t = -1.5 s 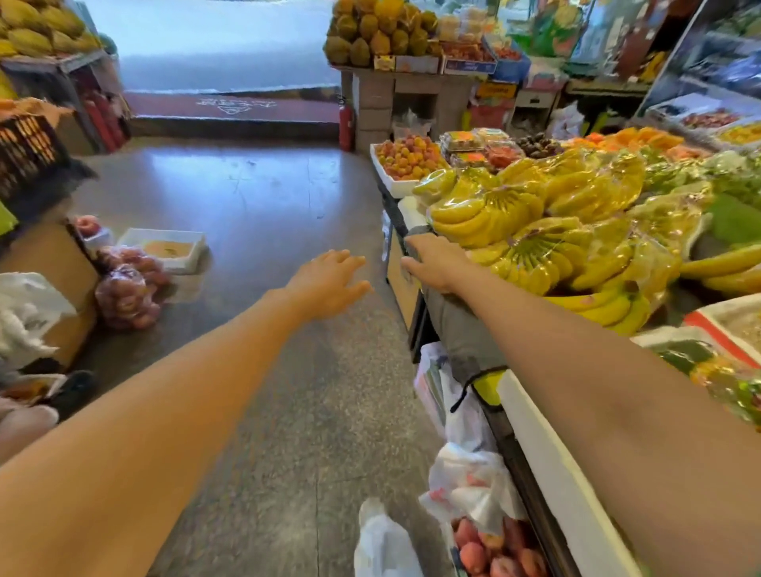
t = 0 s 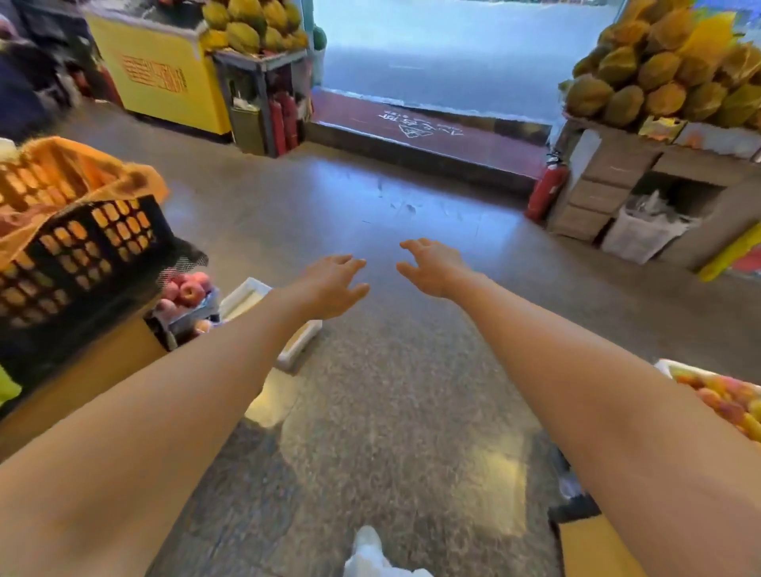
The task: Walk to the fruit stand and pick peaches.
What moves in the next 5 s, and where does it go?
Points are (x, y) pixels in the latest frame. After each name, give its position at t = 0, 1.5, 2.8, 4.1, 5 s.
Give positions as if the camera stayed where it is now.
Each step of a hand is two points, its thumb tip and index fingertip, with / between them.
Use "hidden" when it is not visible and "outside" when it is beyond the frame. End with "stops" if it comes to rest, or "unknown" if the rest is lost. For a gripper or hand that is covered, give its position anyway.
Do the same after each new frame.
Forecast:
small yellow-green peach: hidden outside outside hidden (42, 165)
left hand: (367, 282)/(363, 255) (90, 122)/(74, 115) outside outside outside
right hand: (398, 262)/(403, 241) (103, 112)/(95, 104) outside outside (63, 177)/(47, 177)

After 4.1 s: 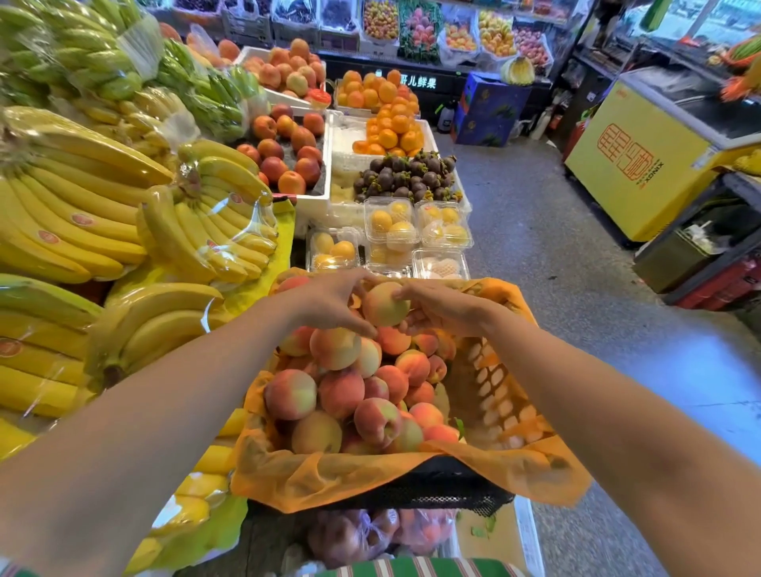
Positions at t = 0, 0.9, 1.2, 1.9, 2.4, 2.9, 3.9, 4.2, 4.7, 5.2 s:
small yellow-green peach: hidden (470, 364) (478, 400) (469, 420) stops
pale yellow peach: (385, 305) (405, 319) (411, 323) (419, 327) (449, 336) (468, 390) hidden hidden hidden (452, 383)
red and yellow peach: (377, 421) (377, 421) (377, 421) (377, 421) (377, 421) (377, 421) (377, 419) (389, 407) (426, 373) (476, 394)
red peach: (341, 393) (341, 393) (341, 393) (341, 393) (341, 393) (341, 393) (340, 393) (341, 392) (375, 350) (403, 331)
left hand: (379, 333)/(381, 280) (417, 322)/(428, 310) (425, 325)/(441, 312) (422, 324)/(434, 327) (451, 329)/(449, 342) (413, 350)/(416, 334) (356, 390)/(367, 375) (344, 412)/(369, 376) (375, 349)/(394, 342) (416, 323)/(417, 330)
right hand: (390, 293)/(383, 300) (474, 378)/(460, 346) (488, 414)/(469, 385) (480, 417)/(461, 404) (448, 340)/(436, 319) (468, 397)/(458, 369) (369, 409)/(375, 395) (387, 403)/(394, 400) (426, 356)/(418, 383) (476, 407)/(472, 376)

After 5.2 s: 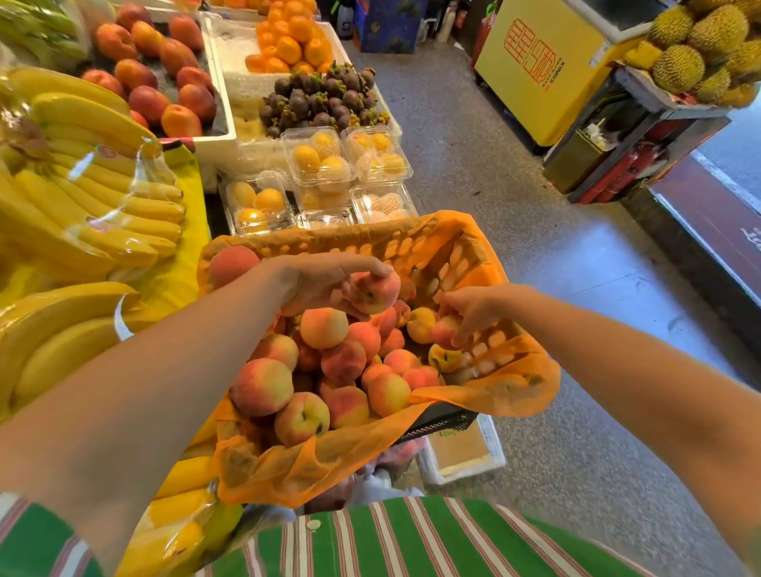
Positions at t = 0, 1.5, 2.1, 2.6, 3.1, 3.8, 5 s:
red peach: (373, 289) (415, 288) hidden hidden (430, 291) stops
yellow blushed peach: hidden (385, 287) (385, 287) (415, 293) (435, 325) (466, 368) (462, 372)
orange-red peach: hidden (380, 317) (380, 317) (380, 317) (385, 317) (394, 313) (419, 333)
left hand: (389, 278)/(387, 284) (362, 241)/(369, 218) (358, 237)/(370, 221) (369, 246)/(380, 233) (385, 330)/(402, 304) (400, 324)/(398, 298) (422, 322)/(422, 308)
right hand: (452, 344)/(441, 314) (416, 296)/(418, 278) (373, 289)/(392, 277) (417, 281)/(411, 285) (435, 308)/(425, 311) (468, 368)/(448, 353) (470, 304)/(480, 261)

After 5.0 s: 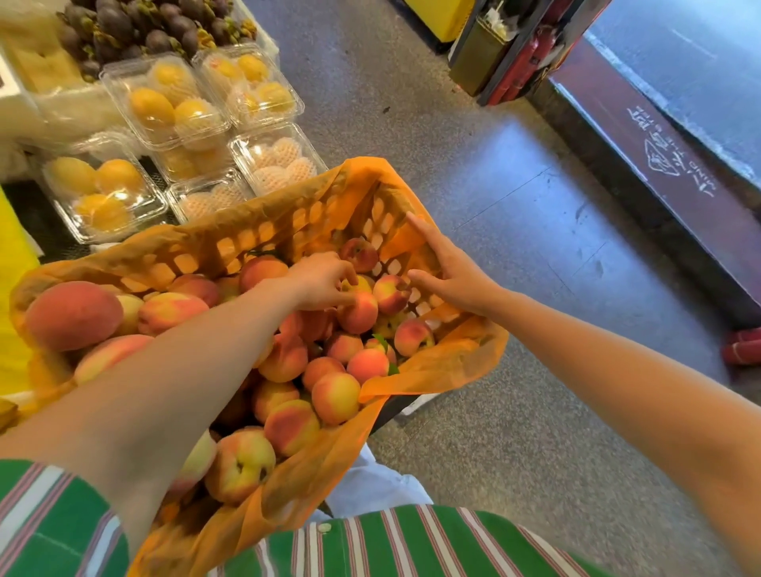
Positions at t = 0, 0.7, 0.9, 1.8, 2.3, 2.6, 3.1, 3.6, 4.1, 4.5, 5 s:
pink-red peach: (263, 275) (275, 285) (275, 284) (320, 282) (335, 301) (336, 266) (350, 265) (350, 279) stops
red and green peach: hidden (298, 320) (298, 320) (385, 293) (409, 317) (412, 312) stops
orange peach: hidden hidden hidden (294, 339) (294, 339) (294, 339) (294, 339) (300, 340) (312, 325) (325, 282) (328, 282)
yellow and pink peach: (337, 397) (337, 397) (337, 397) (337, 397) (337, 397) (337, 397) (337, 397) (335, 398) (360, 348) (400, 283) (419, 321)
left hand: (358, 300)/(354, 280) (269, 279)/(286, 257) (268, 278)/(283, 260) (333, 246)/(339, 263) (350, 291)/(356, 283) (353, 260)/(326, 239) (352, 267)/(339, 240) (301, 357)/(310, 311) (327, 340)/(318, 294) (333, 251)/(342, 272) (348, 288)/(346, 262)
right hand: (406, 271)/(408, 217) (309, 337)/(295, 292) (307, 344)/(293, 297) (383, 268)/(364, 283) (428, 339)/(397, 294) (425, 321)/(397, 288) (408, 314)/(393, 287) (329, 402)/(325, 371) (362, 354)/(345, 333) (397, 253)/(374, 285) (422, 346)/(392, 308)

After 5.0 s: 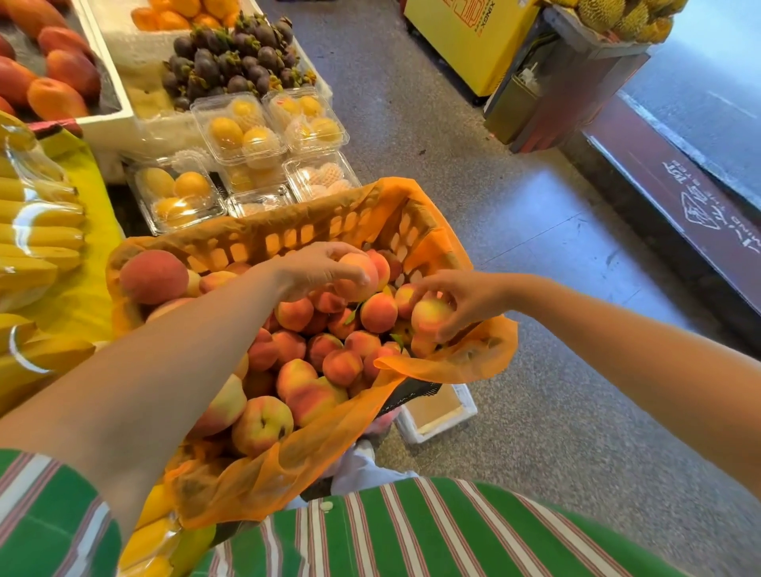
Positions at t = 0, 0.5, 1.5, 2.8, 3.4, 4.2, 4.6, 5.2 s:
orange peach: (354, 276) (391, 246) (376, 272) stops
yellow and pink peach: (433, 318) (420, 340) (421, 275) (408, 270) stops
small orange-red peach: (342, 366) (342, 366) (342, 366) (341, 366) (341, 353) (364, 258) (374, 238) (390, 241)
pink peach with small leaf: hidden (381, 360) (381, 360) (378, 363) (379, 346) (429, 270) (442, 265) (461, 319)
left hand: (371, 281)/(372, 262) (402, 253)/(385, 224) (374, 261)/(379, 257) (345, 371)/(351, 347) (351, 360)/(354, 341) (371, 249)/(379, 249) (386, 238)/(367, 225) (390, 250)/(393, 233)
right hand: (434, 340)/(409, 305) (425, 359)/(402, 325) (429, 277)/(408, 261) (370, 365)/(381, 345) (378, 358)/(377, 329) (427, 279)/(411, 264) (440, 273)/(432, 251) (467, 330)/(443, 300)

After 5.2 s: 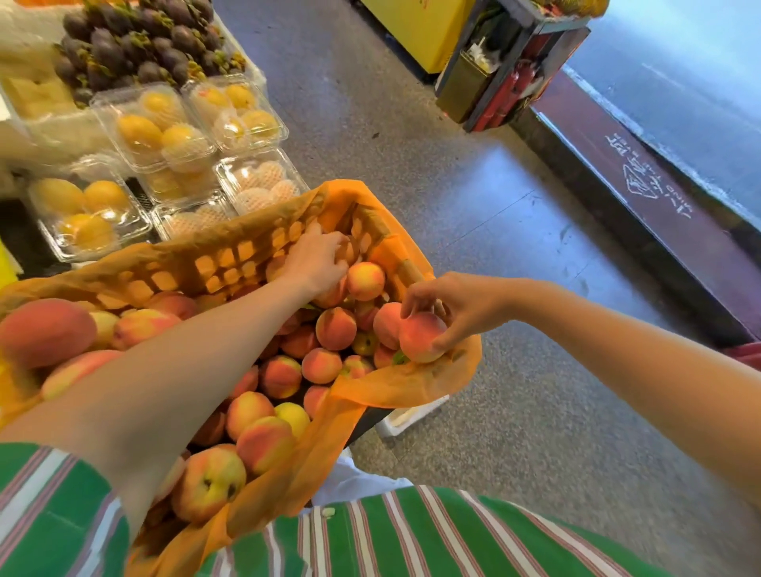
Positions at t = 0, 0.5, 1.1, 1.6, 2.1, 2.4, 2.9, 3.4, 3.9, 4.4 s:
pink peach with small leaf: (422, 337) (397, 329) (362, 357) stops
large deep red peach: (46, 332) (46, 332) (46, 332) (46, 332) (45, 329) (49, 327) (100, 273) (212, 270) (294, 267) (318, 249)
pink and yellow peach: (146, 328) (146, 328) (146, 328) (146, 328) (153, 329) (154, 328) (221, 284) (302, 286) (382, 283) (379, 303)
left hand: (342, 261)/(345, 241) (322, 299)/(325, 289) (282, 319)/(288, 293) (233, 285)/(237, 284) (46, 362)/(45, 299) (67, 355)/(53, 289) (76, 259)/(136, 257) (201, 243)/(231, 254) (315, 274)/(294, 251) (322, 253)/(322, 226)
right hand: (429, 347)/(402, 315) (405, 342)/(385, 309) (360, 360)/(341, 340) (275, 299)/(270, 293) (165, 359)/(132, 307) (155, 363)/(135, 311) (227, 253)/(199, 288) (296, 257)/(274, 292) (378, 296)/(369, 262) (380, 316)/(362, 283)

